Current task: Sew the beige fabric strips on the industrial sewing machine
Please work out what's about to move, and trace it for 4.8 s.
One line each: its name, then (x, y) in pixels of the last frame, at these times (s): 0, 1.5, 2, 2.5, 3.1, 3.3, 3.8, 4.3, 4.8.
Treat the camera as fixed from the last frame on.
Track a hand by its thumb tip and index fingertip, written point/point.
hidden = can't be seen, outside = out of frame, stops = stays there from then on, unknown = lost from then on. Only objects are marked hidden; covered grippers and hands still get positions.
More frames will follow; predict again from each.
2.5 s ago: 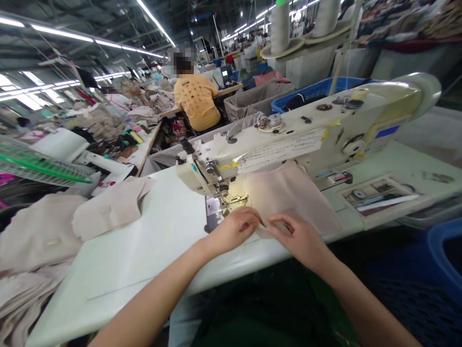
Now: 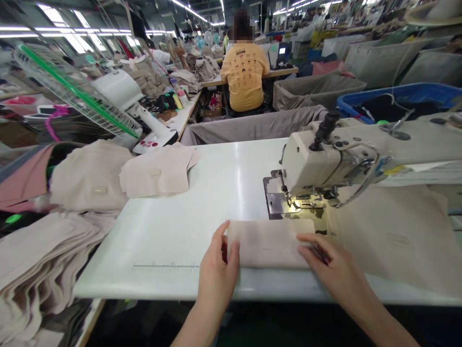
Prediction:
beige fabric piece: (270, 244) (273, 248) (273, 247) (269, 244) (269, 244) (269, 244) (268, 244) (270, 238) (273, 202)
dark thread snips: (320, 254) (325, 259) (327, 259) (325, 252) (323, 252) (323, 252) (322, 249) (314, 253) (298, 246)
left hand: (234, 241)/(228, 225) (234, 242)/(242, 237) (234, 241)/(242, 236) (238, 237)/(241, 234) (238, 238)/(239, 233) (238, 238)/(240, 234) (238, 238)/(239, 233) (239, 230)/(242, 228) (278, 196)/(275, 182)
right hand: (301, 247)/(298, 241) (304, 254)/(304, 251) (303, 252)/(303, 247) (306, 242)/(302, 246) (308, 243)/(307, 253) (307, 243)/(307, 253) (306, 241)/(306, 251) (311, 247)/(307, 244) (294, 241)/(293, 235)

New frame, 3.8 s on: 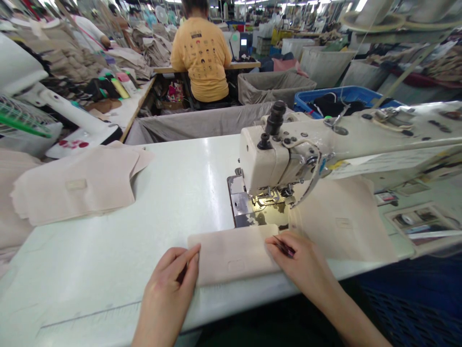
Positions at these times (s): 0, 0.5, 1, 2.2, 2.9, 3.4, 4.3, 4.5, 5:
beige fabric piece: (233, 254) (235, 247) (238, 206) (234, 191) (231, 180) (226, 179) (215, 218) (214, 208) (211, 199)
dark thread snips: (285, 248) (279, 253) (264, 249) (260, 241) (259, 226) (265, 229) (261, 234) (260, 225) (261, 233)
left hand: (197, 256)/(201, 248) (199, 245)/(204, 241) (243, 198)/(240, 183) (250, 227)/(252, 224) (249, 213)/(255, 209) (245, 220)/(248, 209) (256, 238)/(259, 229) (253, 223)/(256, 216) (250, 214)/(256, 204)
right hand: (271, 243)/(271, 252) (276, 248)/(272, 244) (259, 245)/(259, 238) (260, 240)/(257, 230) (259, 226)/(253, 213) (264, 230)/(259, 219) (264, 234)/(256, 228) (261, 224)/(252, 217) (265, 234)/(255, 220)

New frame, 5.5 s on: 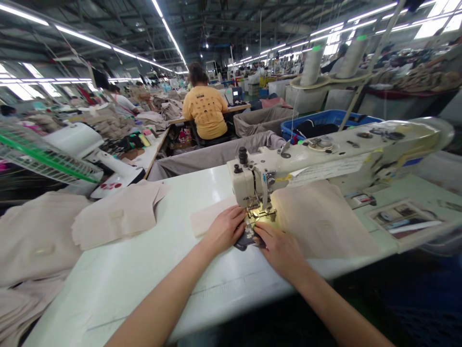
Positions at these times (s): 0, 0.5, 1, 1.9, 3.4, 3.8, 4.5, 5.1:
beige fabric piece: (216, 215) (221, 226) (233, 236) (219, 239) (222, 229) (218, 212) (233, 248) (253, 261)
dark thread snips: (258, 241) (268, 242) (274, 248) (263, 255) (262, 249) (257, 232) (263, 244) (268, 263)
left hand: (246, 223)/(250, 215) (232, 238)/(244, 230) (208, 231)/(204, 232) (255, 241)/(255, 225) (255, 246)/(256, 245) (249, 225)/(251, 227) (246, 242)/(245, 240) (255, 264)/(262, 251)
right hand: (261, 240)/(253, 230) (269, 239)/(262, 233) (281, 249)/(262, 239) (277, 255)/(256, 246) (272, 247)/(254, 238) (263, 229)/(249, 225) (267, 244)/(255, 235) (275, 260)/(260, 255)

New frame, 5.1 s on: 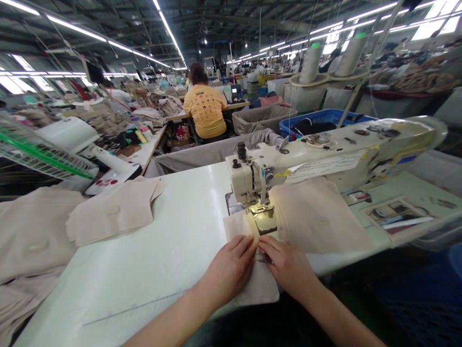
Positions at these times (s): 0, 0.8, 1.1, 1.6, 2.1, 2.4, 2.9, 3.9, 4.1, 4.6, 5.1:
beige fabric piece: (250, 256) (244, 234) (247, 235) (248, 231) (231, 234) (216, 182) hidden hidden hidden hidden hidden
beige fabric piece: (316, 215) (316, 215) (316, 215) (316, 215) (316, 215) (316, 215) (315, 212) (244, 264) (239, 248) (232, 247) (231, 251)
dark thread snips: (265, 258) (268, 232) (268, 242) (269, 242) (269, 246) (292, 251) (300, 255) (286, 291) (285, 248) (278, 252) (277, 249)
left hand: (252, 259)/(259, 246) (244, 232)/(251, 226) (245, 234)/(253, 227) (244, 237)/(249, 225) (233, 278)/(242, 257) (219, 222)/(226, 209) (241, 236)/(243, 232) (217, 287)/(235, 269) (215, 259)/(223, 258) (208, 253)/(213, 255) (206, 258)/(205, 270)
right hand: (272, 256)/(258, 251) (270, 233)/(260, 228) (272, 242)/(265, 237) (272, 242)/(263, 237) (272, 246)/(263, 242) (292, 245)/(279, 239) (307, 254)/(302, 255) (286, 296)/(265, 275) (272, 253)/(270, 249) (262, 250)/(263, 242) (261, 246)/(258, 242)

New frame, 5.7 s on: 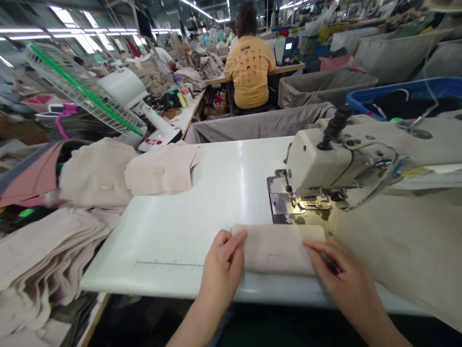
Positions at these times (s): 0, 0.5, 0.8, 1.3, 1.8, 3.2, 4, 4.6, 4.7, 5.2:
beige fabric piece: (279, 249) (276, 251) (276, 250) (276, 249) (272, 246) (273, 240) (280, 203) (278, 201) (278, 201) (276, 187)
dark thread snips: (330, 262) (330, 264) (329, 263) (329, 262) (329, 256) (315, 253) (299, 243) (297, 239) (297, 238) (295, 231)
left hand: (237, 244)/(247, 232) (237, 243)/(245, 237) (237, 242)/(244, 237) (236, 241)/(245, 237) (238, 239)/(244, 236) (237, 228)/(242, 224) (284, 195)/(288, 184) (283, 192)/(286, 182) (283, 191)/(283, 185) (291, 225)/(295, 226)
right hand: (311, 252)/(304, 248) (309, 253)/(303, 248) (308, 253)/(303, 247) (307, 253)/(302, 247) (310, 246)/(304, 240) (312, 247)/(308, 244) (297, 240)/(296, 235) (298, 236)/(295, 232) (299, 236)/(295, 233) (304, 233)/(291, 218)

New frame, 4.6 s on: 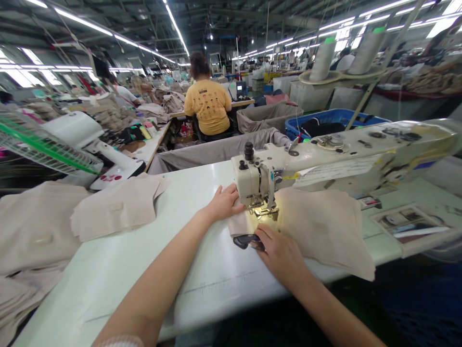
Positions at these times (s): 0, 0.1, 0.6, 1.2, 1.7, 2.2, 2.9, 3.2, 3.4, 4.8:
beige fabric piece: (240, 216) (240, 215) (234, 203) (231, 195) (230, 193) (221, 236) (219, 224) (217, 213) (215, 211) (230, 232)
dark thread snips: (258, 246) (258, 245) (256, 239) (257, 237) (258, 238) (265, 248) (258, 236) (256, 229) (258, 240) (273, 252)
left hand: (244, 207)/(246, 197) (243, 206)/(244, 201) (249, 234)/(254, 234) (245, 224)/(253, 217) (243, 222)/(249, 212) (255, 257)/(256, 244) (252, 237)/(251, 234) (248, 223)/(250, 218) (248, 222)/(249, 215) (209, 227)/(203, 227)
right hand: (259, 243)/(256, 240) (259, 243)/(256, 241) (263, 239)/(252, 228) (261, 236)/(253, 227) (261, 236)/(252, 227) (266, 246)/(256, 237) (263, 235)/(252, 229) (260, 230)/(251, 225) (262, 238)/(253, 232) (278, 251)/(259, 240)

